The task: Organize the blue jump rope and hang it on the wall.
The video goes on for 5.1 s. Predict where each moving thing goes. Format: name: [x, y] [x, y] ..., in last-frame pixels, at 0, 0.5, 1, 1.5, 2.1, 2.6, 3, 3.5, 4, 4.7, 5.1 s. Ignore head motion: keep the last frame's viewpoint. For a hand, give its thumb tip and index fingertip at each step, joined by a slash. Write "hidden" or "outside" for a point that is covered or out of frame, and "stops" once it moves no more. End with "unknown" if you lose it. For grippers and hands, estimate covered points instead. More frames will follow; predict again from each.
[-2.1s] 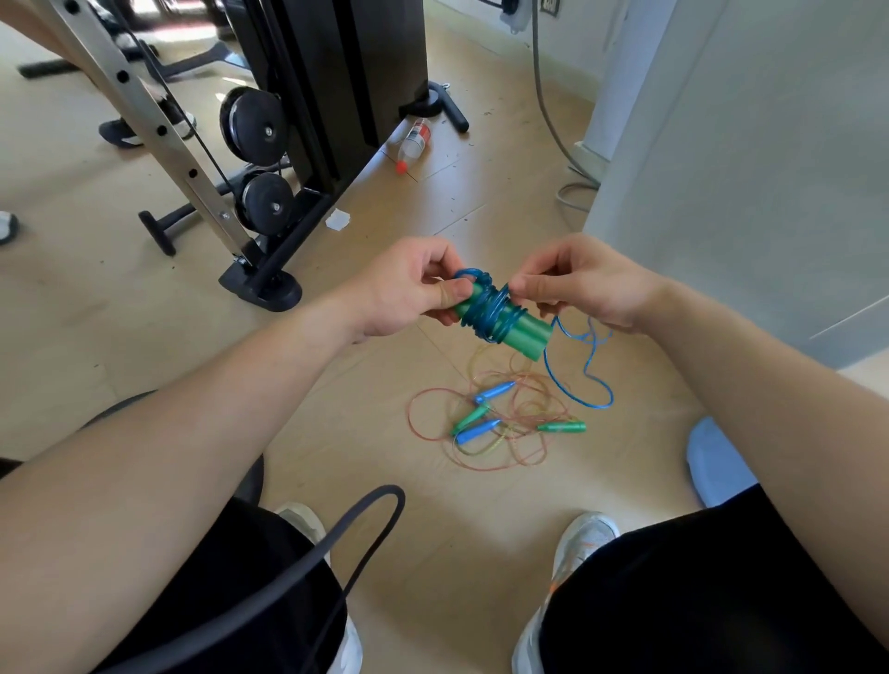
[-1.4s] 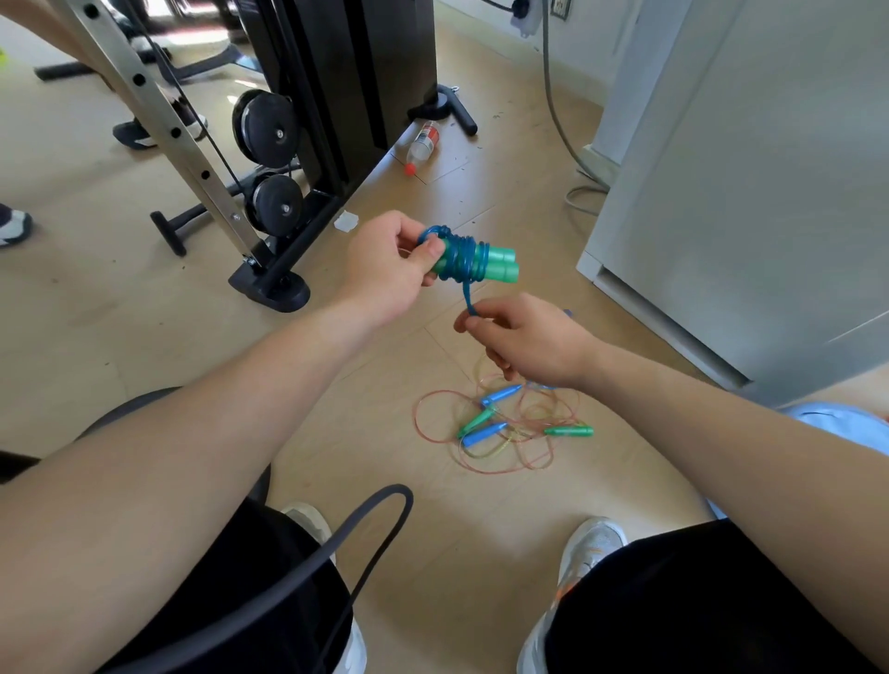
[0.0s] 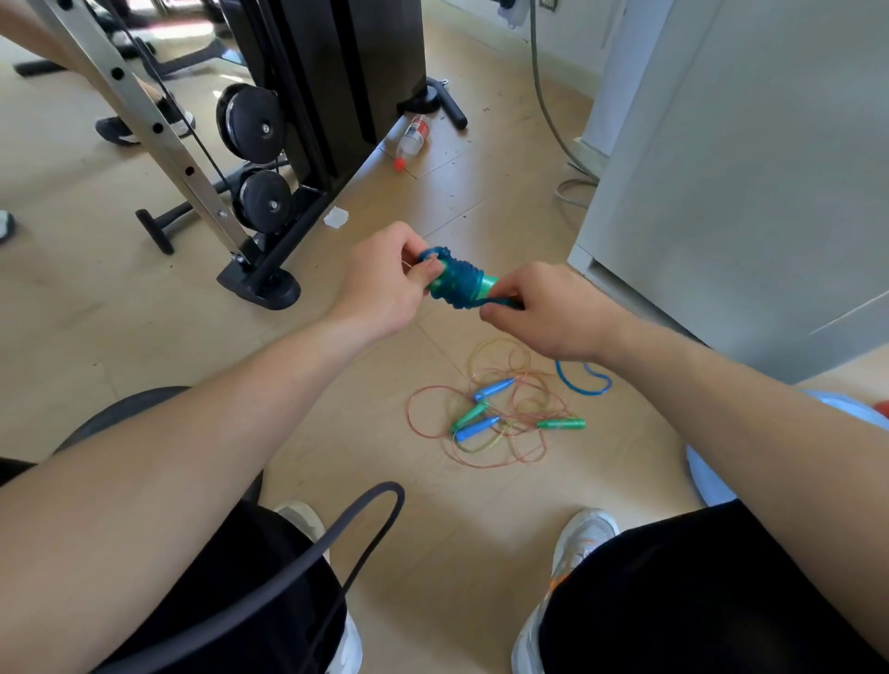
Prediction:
blue jump rope with green handles: [460, 283] [491, 300] [485, 311] [466, 335] [456, 307] [455, 330] [455, 347] [458, 354] [473, 353] [467, 326] [464, 327]
left hand: [435, 258]/[427, 259] [457, 276]/[452, 275] [455, 286]/[453, 283] [499, 334]/[488, 316] [481, 302]/[465, 287] [478, 320]/[462, 298] [470, 338]/[485, 322] [480, 345]/[490, 323] [482, 355]/[490, 329] [493, 343]/[496, 333] [488, 357]/[471, 287]
right hand: [487, 304]/[506, 325] [522, 288]/[534, 297] [514, 302]/[537, 325] [488, 312]/[503, 337] [502, 291]/[504, 295] [501, 296]/[501, 305] [495, 316]/[498, 334] [509, 329]/[513, 346] [504, 333]/[520, 351] [496, 332]/[487, 343] [487, 350]/[497, 353]

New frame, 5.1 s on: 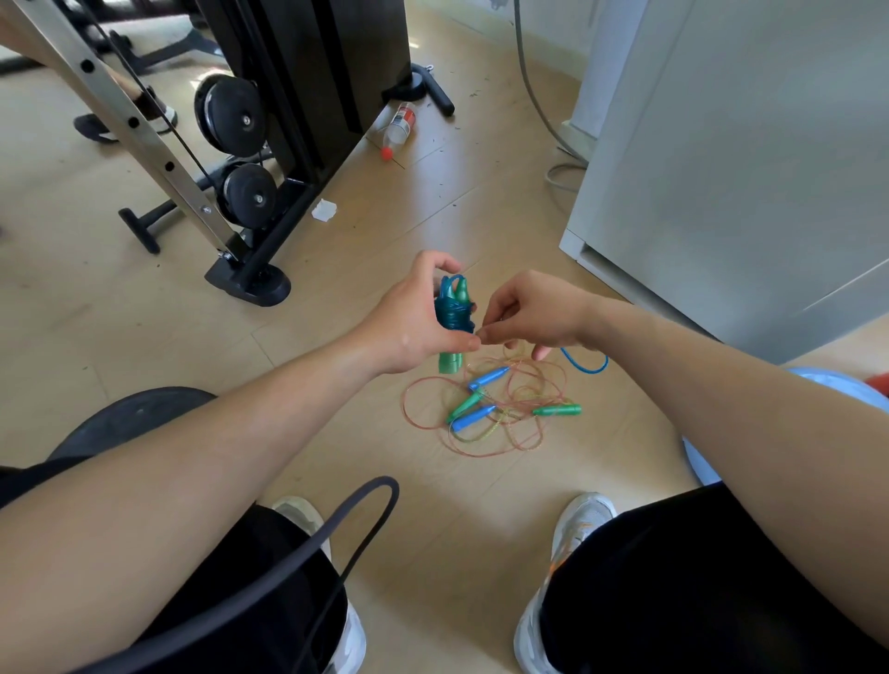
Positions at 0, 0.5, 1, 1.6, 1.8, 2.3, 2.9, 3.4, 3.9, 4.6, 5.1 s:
blue jump rope with green handles: [453, 315] [445, 309] [441, 320] [452, 300] [457, 302] [449, 289] [449, 287] [443, 284] [443, 285] [450, 284] [450, 291]
left hand: [478, 346]/[459, 274] [463, 316]/[464, 293] [455, 307]/[452, 297] [476, 311]/[457, 285] [481, 312]/[460, 287] [475, 306]/[453, 275] [472, 302]/[454, 272] [468, 298]/[448, 267] [467, 300]/[450, 272] [474, 300]/[454, 269] [475, 306]/[458, 279]
right hand: [477, 338]/[488, 341] [488, 335]/[485, 334] [510, 324]/[469, 328] [481, 261]/[466, 267] [496, 265]/[470, 260] [483, 258]/[475, 297] [489, 248]/[490, 277] [469, 264]/[463, 275] [464, 280]/[464, 281] [470, 258]/[479, 274] [464, 289]/[474, 296]

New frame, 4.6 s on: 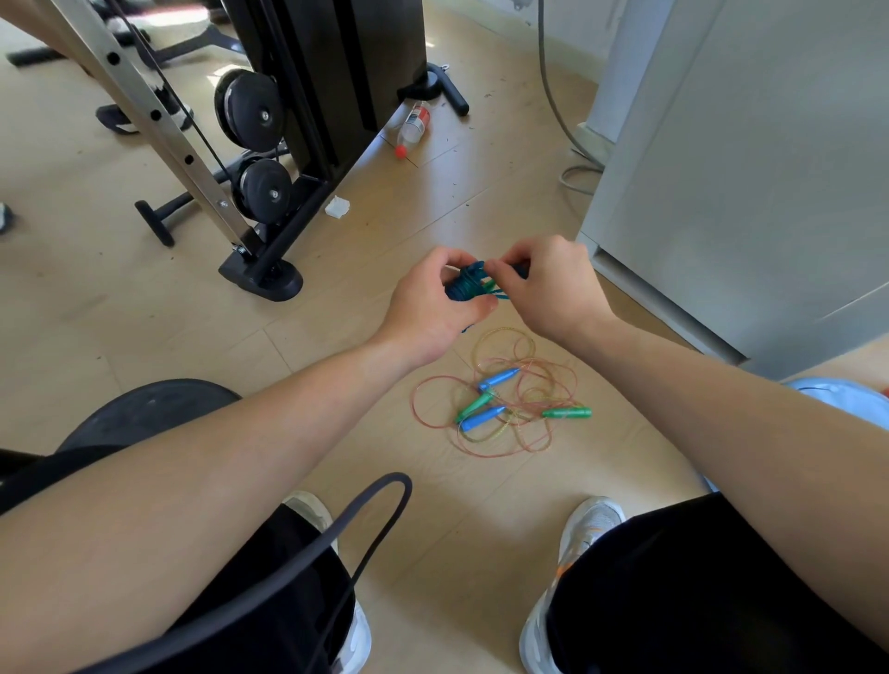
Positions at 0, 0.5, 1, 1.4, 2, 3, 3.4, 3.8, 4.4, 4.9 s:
blue jump rope with green handles: [469, 283] [470, 290] [472, 292] [472, 287] [476, 313] [484, 335] [485, 346] [501, 343] [493, 345] [468, 282]
left hand: [493, 300]/[474, 268] [494, 306]/[478, 278] [493, 309]/[481, 279] [492, 301]/[482, 269] [471, 280]/[483, 272] [442, 277]/[455, 286] [423, 260]/[429, 273] [456, 254]/[452, 287] [445, 238]/[427, 272] [463, 194]/[472, 202]
right hand: [491, 257]/[499, 274] [484, 289]/[494, 296] [491, 274]/[501, 292] [498, 270]/[506, 288] [487, 276]/[490, 284] [456, 320]/[470, 305] [463, 339]/[483, 320] [482, 349]/[485, 324] [471, 343]/[487, 348] [446, 271]/[460, 251]

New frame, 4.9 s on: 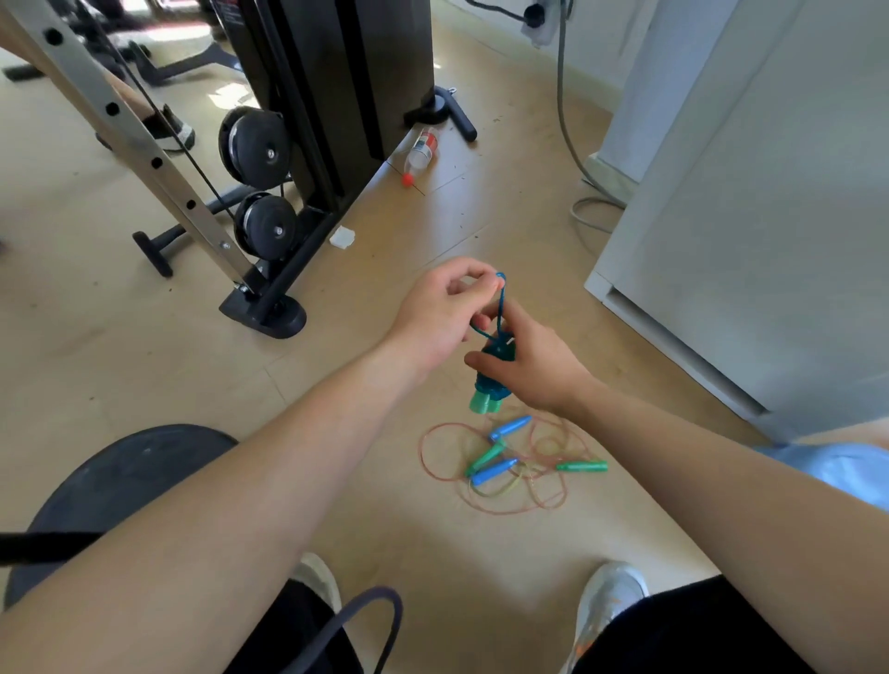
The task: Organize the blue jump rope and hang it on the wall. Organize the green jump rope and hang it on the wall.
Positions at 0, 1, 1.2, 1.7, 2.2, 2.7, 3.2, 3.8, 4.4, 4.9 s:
blue jump rope with green handles: [495, 368] hidden hidden hidden outside outside outside outside hidden hidden
left hand: [491, 277]/[501, 285] outside unknown
right hand: [469, 352]/[484, 329] outside unknown

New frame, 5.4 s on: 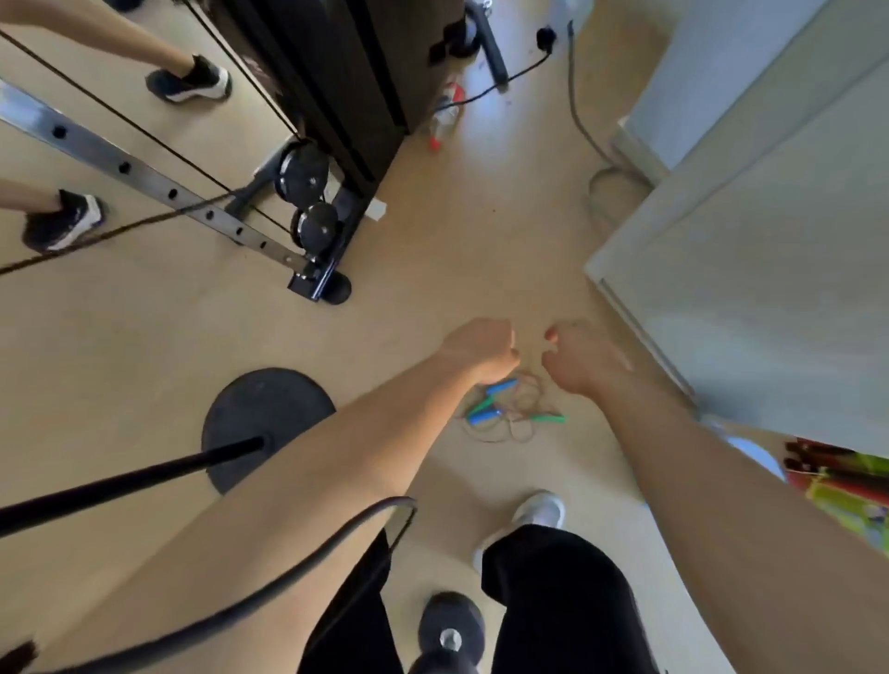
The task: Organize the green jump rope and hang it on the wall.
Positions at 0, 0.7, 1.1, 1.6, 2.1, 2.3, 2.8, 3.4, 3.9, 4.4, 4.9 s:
red-corded jump rope with green handles: [508, 410] [495, 405] [495, 408] [490, 421] [474, 483] [467, 467] [496, 431] [483, 453] [447, 467] [457, 450] [465, 443]
left hand: [508, 349]/[503, 351] [488, 414]/[481, 402] [485, 406]/[483, 394] [456, 401]/[450, 402] [469, 424]/[474, 433] [479, 421]/[479, 425] [456, 381]/[448, 399] [469, 394]/[461, 413] [485, 406]/[479, 411] [468, 404]/[464, 417] [453, 398]/[446, 412]
right hand: [547, 356]/[546, 336] [505, 398]/[503, 390] [492, 395]/[486, 383] [538, 379]/[535, 383] [495, 436]/[488, 425] [479, 427]/[478, 426] [572, 391]/[571, 394] [543, 402]/[540, 406] [480, 418]/[480, 418] [516, 412]/[519, 377] [548, 402]/[543, 405]

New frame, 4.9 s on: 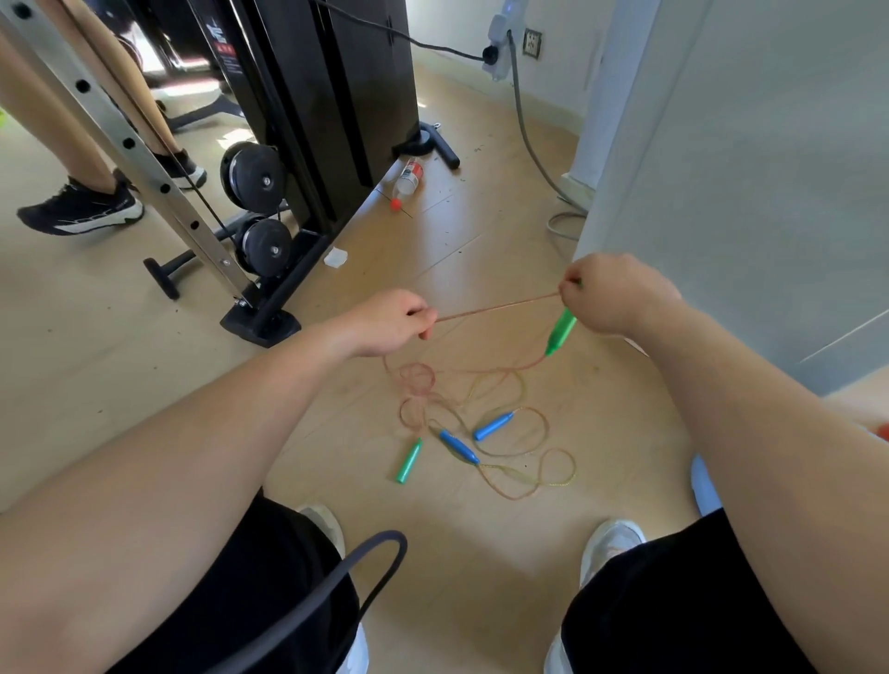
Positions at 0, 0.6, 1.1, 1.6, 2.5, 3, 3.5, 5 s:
red-corded jump rope with green handles: [458, 372] [456, 396] [483, 385] [480, 386] [489, 409] [484, 418] [471, 401] [456, 369]
left hand: [435, 310]/[426, 339] [490, 306]/[476, 327] [430, 303]/[415, 332] [457, 314]/[447, 348] [430, 298]/[414, 327] [422, 314]/[413, 344] [473, 292]/[464, 321] [454, 305]/[465, 329]
right hand: [574, 283]/[566, 301] [484, 322]/[478, 316] [574, 316]/[571, 297] [562, 278]/[561, 299] [577, 320]/[572, 300] [588, 279]/[585, 301] [510, 288]/[510, 311] [480, 352]/[476, 358]

